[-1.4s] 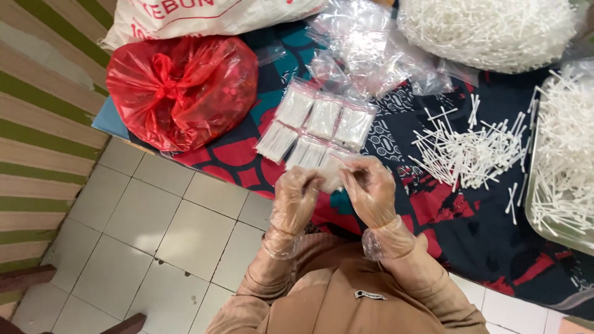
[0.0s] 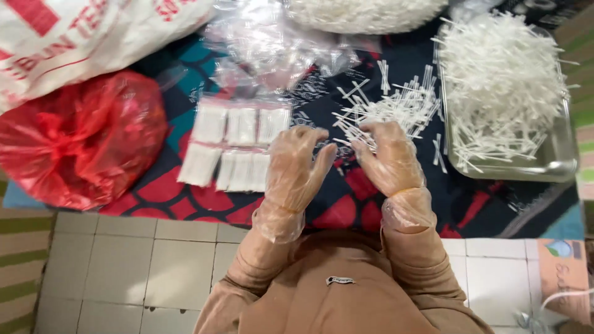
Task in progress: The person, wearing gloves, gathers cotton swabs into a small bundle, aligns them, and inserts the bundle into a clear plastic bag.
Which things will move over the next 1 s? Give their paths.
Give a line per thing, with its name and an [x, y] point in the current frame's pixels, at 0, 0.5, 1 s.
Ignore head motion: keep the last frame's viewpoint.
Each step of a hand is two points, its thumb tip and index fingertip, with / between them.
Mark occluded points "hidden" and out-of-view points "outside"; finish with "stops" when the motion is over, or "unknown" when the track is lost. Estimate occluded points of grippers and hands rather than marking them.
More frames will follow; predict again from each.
left hand: [339, 145]/[328, 133] [358, 142]/[357, 118] [376, 125]/[365, 133]
right hand: [354, 147]/[360, 127] [393, 155]/[410, 135] [390, 149]/[389, 144]

